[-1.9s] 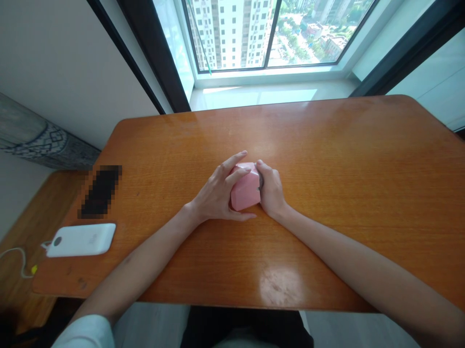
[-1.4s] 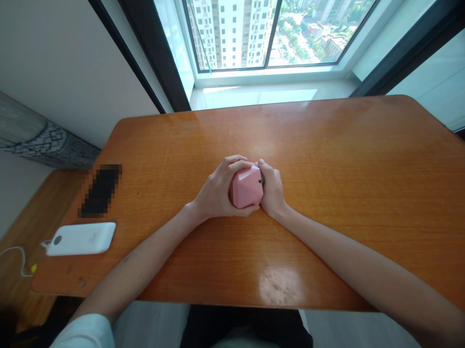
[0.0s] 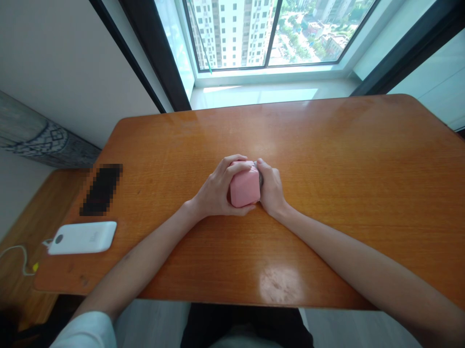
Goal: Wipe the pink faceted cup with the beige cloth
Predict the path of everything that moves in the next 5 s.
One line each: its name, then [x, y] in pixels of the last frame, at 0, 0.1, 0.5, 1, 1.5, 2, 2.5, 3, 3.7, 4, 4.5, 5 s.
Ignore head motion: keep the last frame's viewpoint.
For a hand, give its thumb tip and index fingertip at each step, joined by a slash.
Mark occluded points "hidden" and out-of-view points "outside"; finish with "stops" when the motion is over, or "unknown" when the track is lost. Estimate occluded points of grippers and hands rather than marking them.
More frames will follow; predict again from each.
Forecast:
left hand: [254, 208]/[252, 167] [255, 208]/[252, 168] [259, 206]/[251, 166] [254, 191]/[245, 162] [254, 223]/[244, 154] [246, 206]/[248, 170] [243, 210]/[249, 172] [244, 216]/[246, 169] [245, 219]/[246, 167] [246, 218]/[246, 166] [247, 217]/[246, 165] [248, 213]/[243, 163]

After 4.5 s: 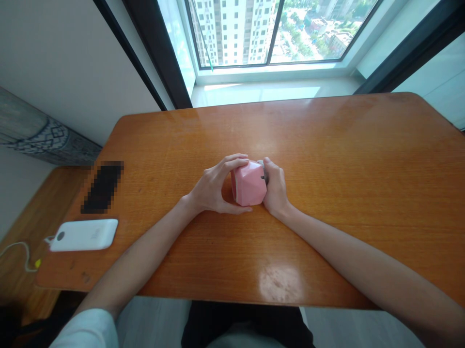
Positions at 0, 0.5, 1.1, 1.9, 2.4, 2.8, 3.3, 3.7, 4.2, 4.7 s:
left hand: [248, 216]/[248, 163] [249, 212]/[246, 161] [246, 208]/[245, 162] [253, 215]/[256, 172] [260, 211]/[257, 166] [259, 195]/[247, 162] [256, 219]/[248, 159] [249, 209]/[255, 175] [251, 213]/[254, 171] [254, 207]/[246, 162]
right hand: [265, 154]/[263, 181] [264, 156]/[259, 182] [262, 158]/[256, 183] [261, 157]/[257, 179] [263, 157]/[259, 181] [259, 159]/[259, 186] [257, 160]/[256, 183] [257, 158]/[259, 182] [262, 158]/[258, 181] [259, 157]/[251, 180]

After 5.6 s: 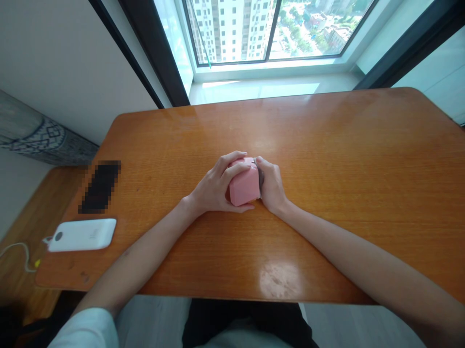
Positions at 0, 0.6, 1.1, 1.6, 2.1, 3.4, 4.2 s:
left hand: [252, 212]/[251, 166] [255, 196]/[244, 159] [254, 217]/[249, 163] [254, 212]/[255, 172] [256, 198]/[246, 160] [259, 196]/[246, 158] [262, 218]/[251, 158]

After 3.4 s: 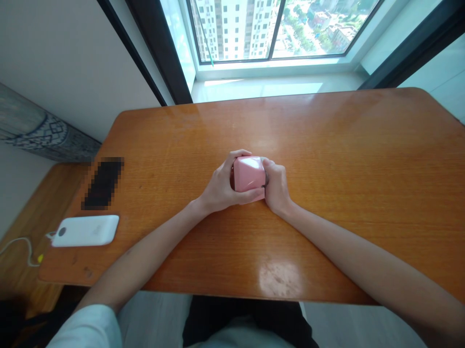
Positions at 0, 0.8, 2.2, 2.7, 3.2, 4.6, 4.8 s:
pink faceted cup: [249, 176] [254, 179] [249, 174] [250, 173] [254, 175] [255, 178] [247, 166]
beige cloth: [267, 179] [272, 178] [271, 175] [272, 176] [273, 176] [268, 149] [266, 151]
left hand: [262, 195]/[249, 157] [265, 217]/[256, 156] [259, 197]/[245, 154] [258, 197]/[245, 149] [259, 204]/[252, 154] [256, 194]/[278, 206] [248, 182]/[268, 183]
right hand: [263, 156]/[255, 177] [262, 157]/[259, 170] [270, 142]/[257, 167] unknown

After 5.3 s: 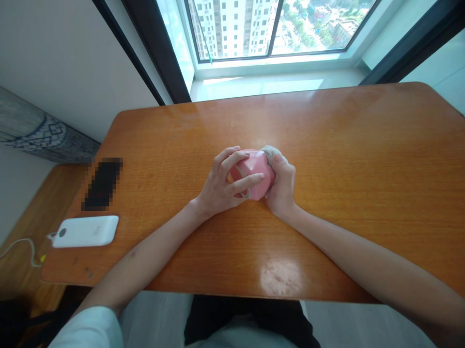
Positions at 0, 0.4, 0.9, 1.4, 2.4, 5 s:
pink faceted cup: [252, 174] [252, 179] [243, 175] [238, 179] [241, 177] [246, 168]
beige cloth: [270, 158] [275, 168] [266, 180] [252, 185] [256, 184] [265, 176]
left hand: [255, 189]/[260, 177] [259, 210]/[245, 162] [244, 219]/[249, 153] [233, 184]/[253, 161] [239, 179]/[258, 160] [231, 175]/[255, 160]
right hand: [274, 152]/[264, 171] [268, 175]/[253, 168] [242, 201]/[259, 200] [230, 203]/[251, 205] [231, 195]/[254, 202] [229, 182]/[256, 195]

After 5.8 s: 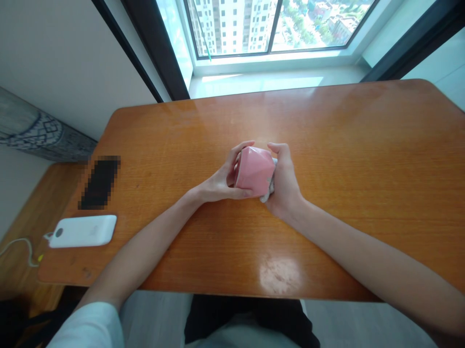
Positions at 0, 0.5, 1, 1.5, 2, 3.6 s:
pink faceted cup: [255, 171] [249, 170] [245, 174] [248, 169] [252, 171] [245, 172]
beige cloth: [270, 185] [270, 160] [262, 180] [270, 163] [268, 185] [259, 186]
left hand: [252, 200]/[254, 143] [247, 192]/[251, 144] [237, 183]/[253, 159] [235, 178]/[255, 146] [250, 193]/[254, 143] [237, 175]/[253, 151]
right hand: [275, 135]/[253, 165] [254, 158]/[253, 176] [232, 193]/[253, 198] [242, 159]/[259, 177] [271, 135]/[248, 164] [246, 158]/[250, 181]

